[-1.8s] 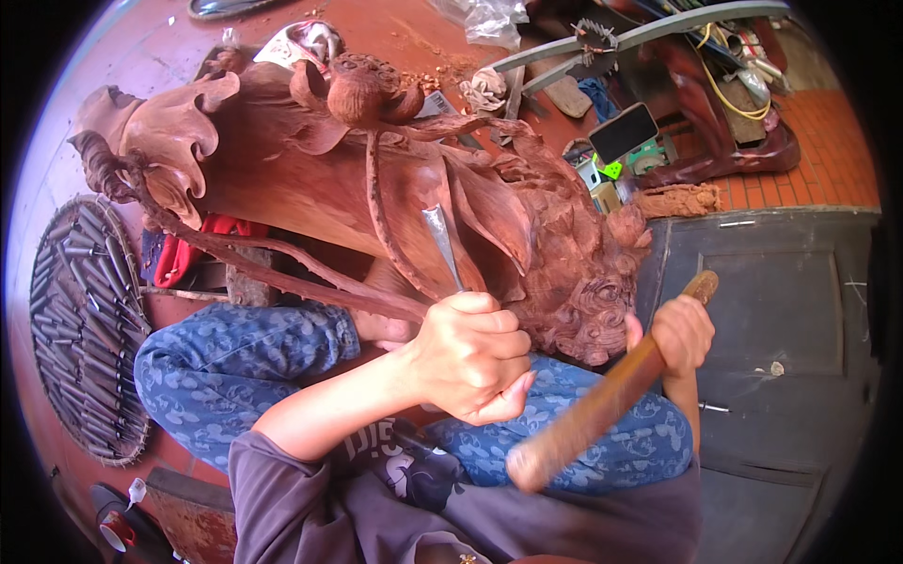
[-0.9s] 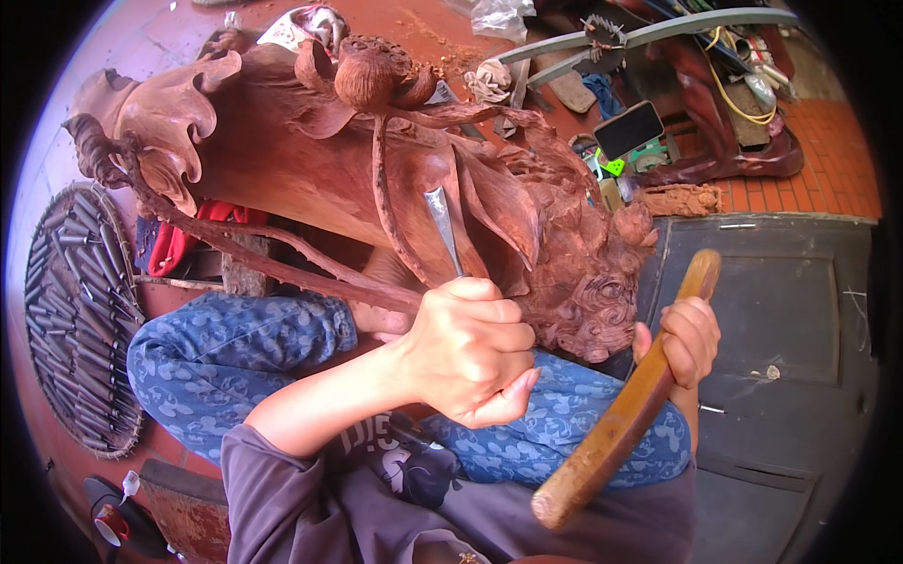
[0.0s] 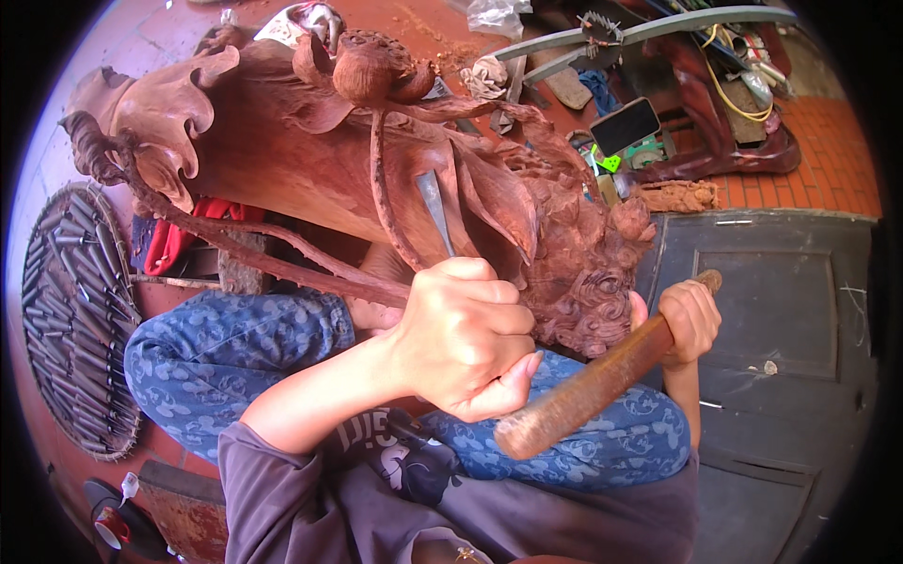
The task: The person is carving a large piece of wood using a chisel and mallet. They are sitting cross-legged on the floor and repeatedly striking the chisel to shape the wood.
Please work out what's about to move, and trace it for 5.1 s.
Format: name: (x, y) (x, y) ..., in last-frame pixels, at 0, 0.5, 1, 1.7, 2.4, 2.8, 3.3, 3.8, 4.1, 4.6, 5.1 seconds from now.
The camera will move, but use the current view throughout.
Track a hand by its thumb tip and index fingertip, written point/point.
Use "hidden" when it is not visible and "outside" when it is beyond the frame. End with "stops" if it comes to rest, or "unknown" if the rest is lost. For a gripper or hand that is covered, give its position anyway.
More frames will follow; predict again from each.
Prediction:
wooden mallet: (610, 374) (623, 392) (617, 388) (625, 390) (604, 367) (621, 393) (617, 393) (612, 392) (608, 384) (620, 367) (614, 353)
steel gouge chisel: (449, 250) (458, 282) (465, 277) (459, 267) (449, 261) (448, 257) (446, 251) (455, 265) (446, 248) (416, 396) (401, 420)
left hand: (527, 366)/(485, 366) (540, 386)/(506, 384) (531, 384)/(499, 380) (526, 373)/(492, 369) (513, 376)/(478, 370) (514, 367)/(479, 364) (513, 368)/(476, 362) (522, 377)/(488, 371) (515, 363)/(477, 360) (551, 502)/(500, 455) (413, 417)/(385, 398)
right hand: (638, 291)/(664, 301) (630, 302)/(661, 316) (626, 312)/(658, 329) (628, 307)/(654, 323) (633, 291)/(657, 310) (623, 315)/(649, 330) (631, 306)/(656, 322) (628, 308)/(659, 324) (629, 301)/(657, 316) (607, 317)/(634, 339) (604, 309)/(625, 330)

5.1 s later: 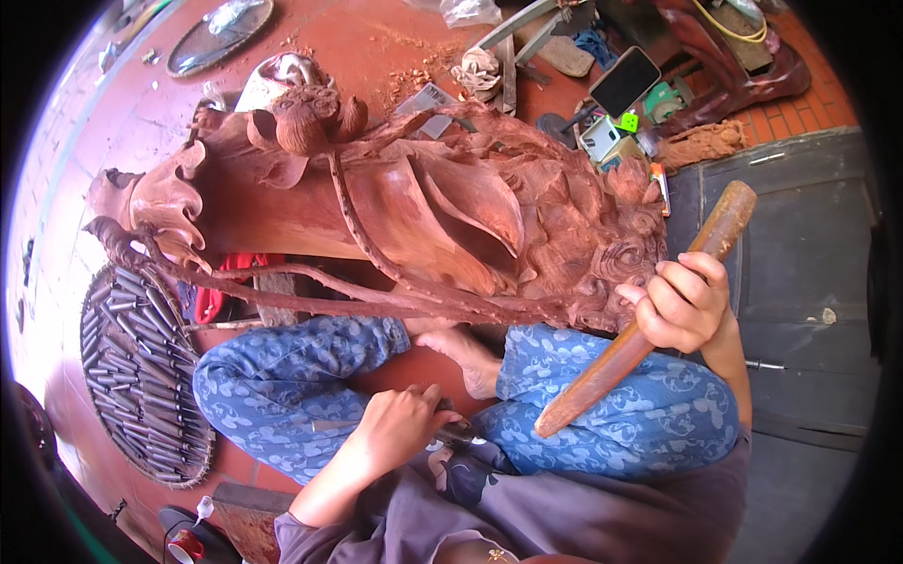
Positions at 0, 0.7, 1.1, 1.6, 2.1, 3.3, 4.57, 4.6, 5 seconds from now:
wooden mallet: (642, 331) (634, 324) (643, 319) (700, 353) (664, 341) (623, 394) (649, 392) (646, 398) (663, 392)
wide-bladed steel chisel: hidden hidden hidden hidden hidden (517, 272) (475, 261) (475, 260) (462, 279)
left hand: (457, 416)/(430, 400) (172, 410)/(179, 412) (172, 431)/(164, 442) (163, 434)/(151, 449) (161, 395)/(149, 407) (667, 328)/(623, 300) (620, 261)/(594, 280) (619, 259)/(593, 278) (621, 296)/(581, 307)
right hand: (627, 285)/(648, 305) (635, 276)/(642, 293) (647, 267)/(659, 270) (729, 342)/(754, 328) (673, 410)/(618, 385) (618, 433)/(578, 408) (542, 406)/(558, 399) (540, 404)/(558, 398) (537, 407)/(544, 397)

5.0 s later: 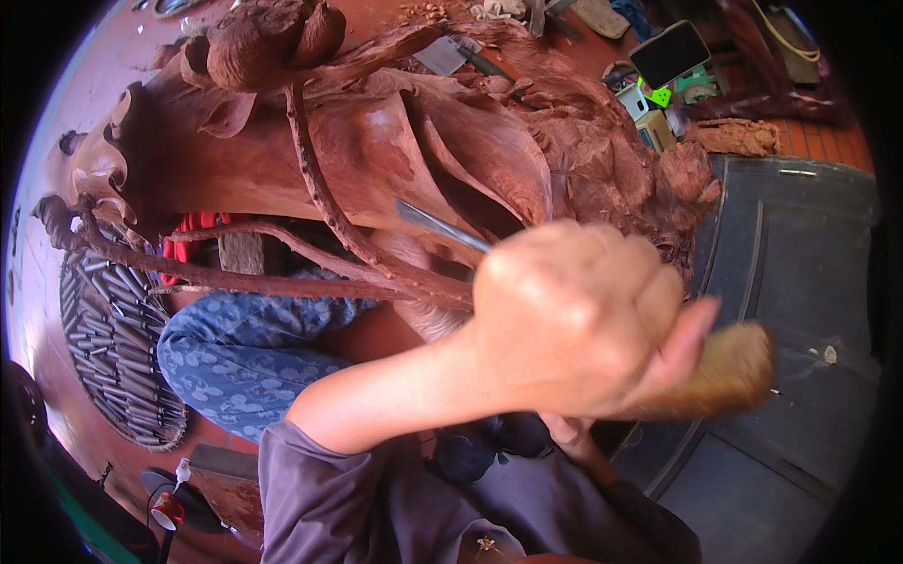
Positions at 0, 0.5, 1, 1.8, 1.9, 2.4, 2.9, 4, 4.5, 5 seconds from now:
wooden mallet: (677, 395) (657, 390) (653, 371) (684, 395) (675, 393) (676, 400) (668, 385) (639, 333) (672, 388) (655, 395)
wide-bladed steel chisel: (480, 245) (488, 218) (483, 215) (503, 244) (514, 234) (500, 205) (485, 197) (442, 202) (518, 233) (504, 220)
left hand: (683, 302)/(631, 306) (684, 272)/(654, 280) (676, 247)/(641, 266) (686, 298)/(649, 309) (688, 289)/(654, 302) (699, 237)/(661, 267) (685, 210)/(640, 248) (640, 186)/(596, 230) (691, 288)/(658, 301) (689, 267)/(659, 279)
right hand: (540, 390)/(549, 380) (536, 391)/(549, 371) (544, 384)/(573, 368) (541, 390)/(558, 372) (543, 399)/(557, 380) (560, 388)/(578, 371) (559, 381)/(589, 365) (545, 377)/(573, 361) (561, 402)/(567, 386) (547, 389)/(568, 379)

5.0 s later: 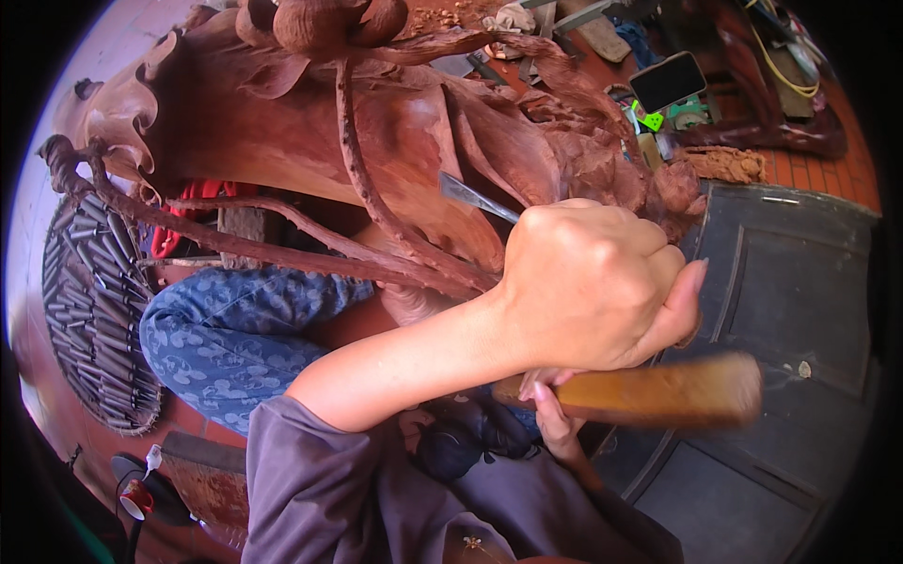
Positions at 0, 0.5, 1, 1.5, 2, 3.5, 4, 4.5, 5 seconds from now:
wooden mallet: (638, 395) (621, 365) (604, 347) (616, 356) (569, 338) (614, 335) (705, 340) (619, 378) (609, 388)
wide-bladed steel chisel: (512, 217) (477, 213) (459, 209) (459, 227) (249, 209) (392, 283) (569, 271) (576, 229) (546, 222)
left hand: (678, 267)/(650, 278) (654, 255)/(632, 260) (632, 239)/(604, 255) (665, 278)/(613, 281) (307, 204)/(236, 178) (576, 372)/(607, 309) (689, 376)/(646, 339) (673, 311)/(634, 312) (656, 294)/(612, 292)
right hand: (533, 388)/(554, 378) (515, 381)/(542, 371) (511, 377)/(537, 370) (522, 383)/(544, 369) (502, 393)/(525, 380) (550, 415)/(570, 365) (586, 416)/(561, 385) (590, 410)/(564, 385) (541, 421)/(549, 385)

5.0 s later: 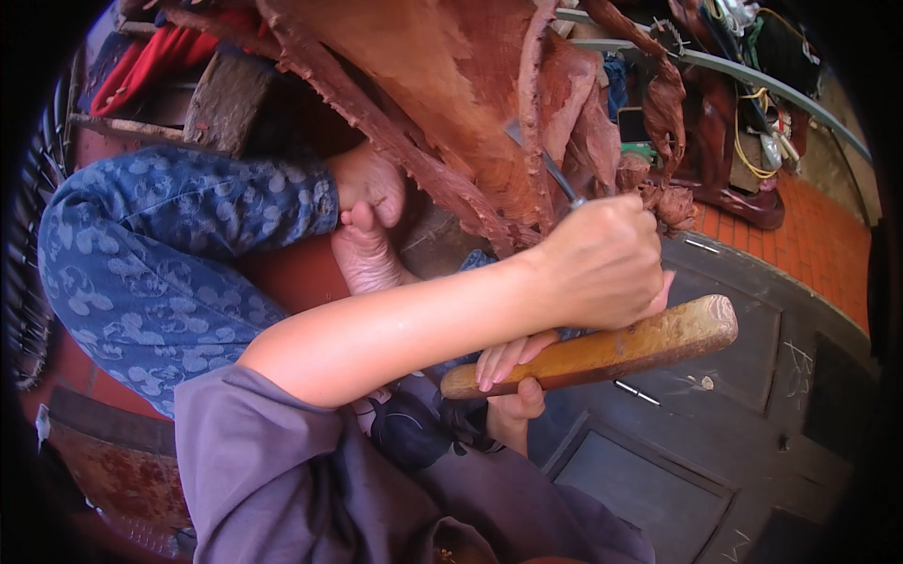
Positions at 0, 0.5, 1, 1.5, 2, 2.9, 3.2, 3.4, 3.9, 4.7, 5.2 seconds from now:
wooden mallet: (595, 357) (593, 347) (524, 351) (517, 354) (528, 343) (507, 337) (508, 351) (514, 367) (524, 349) (575, 365) (563, 345)
wide-bladed steel chisel: (573, 199) (543, 181) (562, 165) (569, 169) (572, 163) (574, 180) (568, 185) (577, 178) (573, 162) (563, 195) (553, 177)
left hand: (657, 279)/(619, 271) (651, 254)/(624, 254) (625, 251)/(612, 250) (616, 262)/(604, 259) (615, 243)/(600, 241) (617, 264)/(603, 263) (623, 282)/(602, 275) (626, 268)/(607, 271) (620, 244)/(599, 250) (649, 277)/(626, 279) (646, 261)/(622, 265)
right hand: (530, 387)/(530, 353) (501, 374)/(516, 344) (426, 363)/(432, 358) (417, 349)/(437, 333) (436, 344)/(469, 334) (427, 361)/(448, 321) (419, 361)/(433, 335) (413, 362)/(431, 355) (432, 359)/(462, 348) (477, 364)/(485, 361) (460, 347)/(481, 337)

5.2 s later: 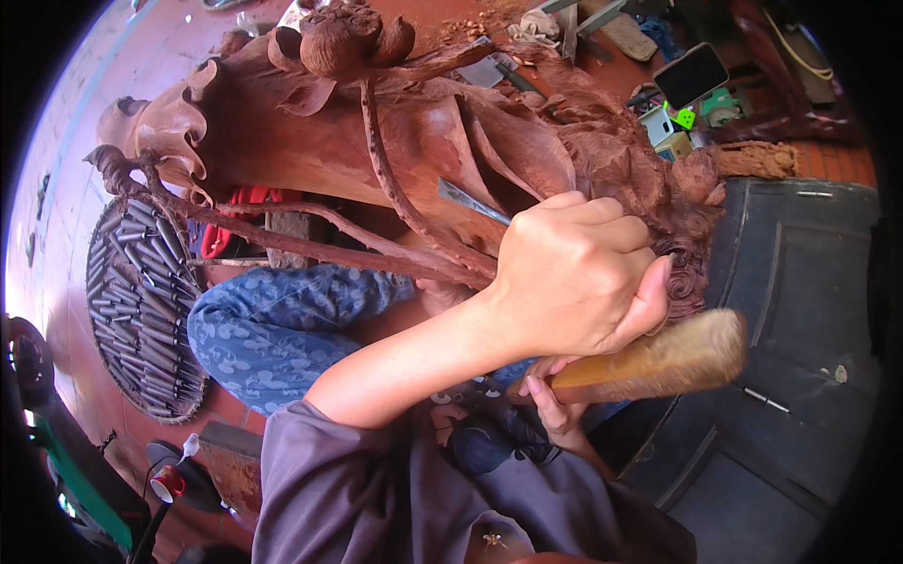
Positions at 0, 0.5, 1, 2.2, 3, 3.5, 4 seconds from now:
wooden mallet: (638, 367) (628, 373) (617, 359) (634, 368) (621, 324) (627, 321) (634, 355)
wide-bladed steel chisel: (505, 220) (494, 214) (483, 210) (497, 204) (471, 197) (465, 194) (498, 186)
left hand: (653, 267)/(623, 280) (644, 257)/(608, 271) (638, 234)/(604, 252) (654, 238)/(614, 258) (636, 217)/(596, 237) (633, 204)/(593, 225) (652, 203)/(608, 220)
right hand: (527, 379)/(549, 368) (529, 376)/(552, 364) (519, 376)/(539, 370) (533, 372)/(558, 361) (526, 372)/(550, 358) (532, 373)/(554, 364) (547, 373)/(566, 361)

